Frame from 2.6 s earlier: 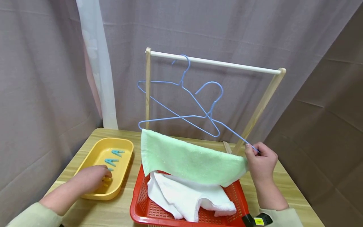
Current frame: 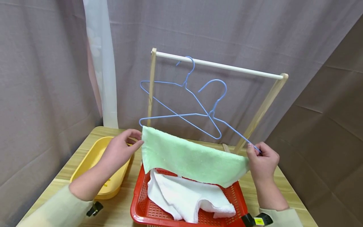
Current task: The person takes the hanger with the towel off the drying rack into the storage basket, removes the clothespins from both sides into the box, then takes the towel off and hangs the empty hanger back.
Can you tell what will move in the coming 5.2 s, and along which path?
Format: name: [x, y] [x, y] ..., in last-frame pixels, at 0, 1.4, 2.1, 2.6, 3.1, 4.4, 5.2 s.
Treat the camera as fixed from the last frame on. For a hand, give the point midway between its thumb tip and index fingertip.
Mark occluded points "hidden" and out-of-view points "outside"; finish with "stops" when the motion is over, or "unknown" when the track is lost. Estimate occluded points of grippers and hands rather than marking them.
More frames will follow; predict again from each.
blue wire hanger: [210, 116] [212, 116] [214, 115] [215, 115] [215, 115] [218, 115] [218, 114]
light green towel: [193, 160] [196, 161] [199, 162] [200, 162] [200, 163] [201, 162] [199, 159]
left hand: [149, 139] [159, 141] [163, 145] [165, 146] [166, 149] [162, 155] [159, 154]

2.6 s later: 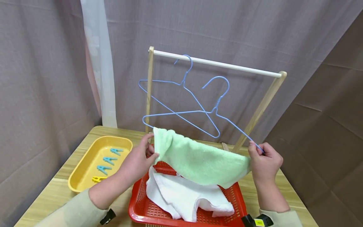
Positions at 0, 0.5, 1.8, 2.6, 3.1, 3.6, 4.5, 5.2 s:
left hand: [163, 145] [164, 148] [160, 154] [157, 153] [156, 145] [154, 132] [156, 131] [159, 138]

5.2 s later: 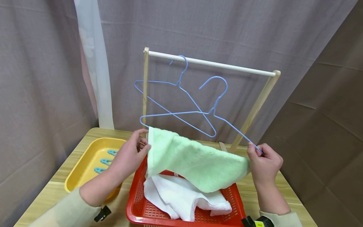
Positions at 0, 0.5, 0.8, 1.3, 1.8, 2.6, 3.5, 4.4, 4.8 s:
left hand: [156, 139] [158, 145] [159, 148] [159, 151] [159, 154] [157, 158] [155, 152] [152, 133] [153, 133]

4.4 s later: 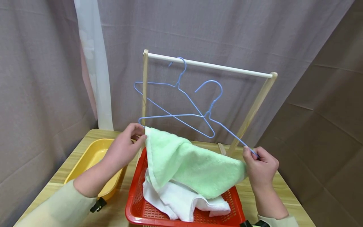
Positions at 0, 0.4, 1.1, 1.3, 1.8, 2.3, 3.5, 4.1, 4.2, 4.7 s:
light green towel: [192, 164] [191, 165] [191, 165] [191, 165] [191, 165] [192, 165] [195, 166] [198, 170] stops
left hand: [151, 133] [152, 133] [154, 141] [155, 144] [157, 150] [158, 155] [160, 168] [160, 168] [160, 168] [159, 164]

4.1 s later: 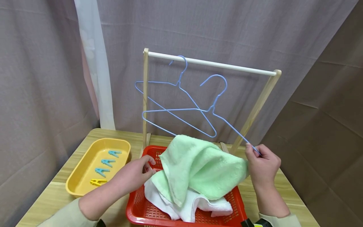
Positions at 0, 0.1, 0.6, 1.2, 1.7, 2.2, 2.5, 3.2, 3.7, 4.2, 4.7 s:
blue wire hanger: [210, 112] [209, 113] [206, 114] [201, 117] [198, 117] stops
light green towel: [200, 170] [201, 170] [199, 171] [197, 173] [195, 173] stops
left hand: [161, 168] [161, 168] [160, 164] [163, 155] [169, 150] [174, 149] [174, 150] [169, 152] [167, 153] stops
right hand: [256, 151] [256, 151] [254, 151] [250, 152] [249, 151] [246, 151] stops

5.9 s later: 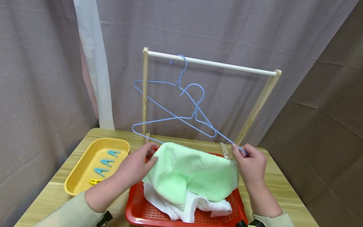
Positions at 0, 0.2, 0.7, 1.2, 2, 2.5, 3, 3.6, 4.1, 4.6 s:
blue wire hanger: [194, 119] [193, 120] [193, 120] [195, 118] [197, 117] [199, 117] [200, 117] [213, 109] [240, 100] hidden
light green towel: [192, 174] [192, 175] [191, 175] [192, 174] [192, 173] [190, 183] [188, 185] stops
left hand: [165, 152] [166, 150] [169, 148] [169, 151] [170, 158] [171, 168] [170, 168] [162, 151] [153, 133] unknown
right hand: [244, 152] [243, 153] [243, 153] [245, 152] [246, 151] [246, 152] [248, 152] [262, 148] [284, 147] unknown

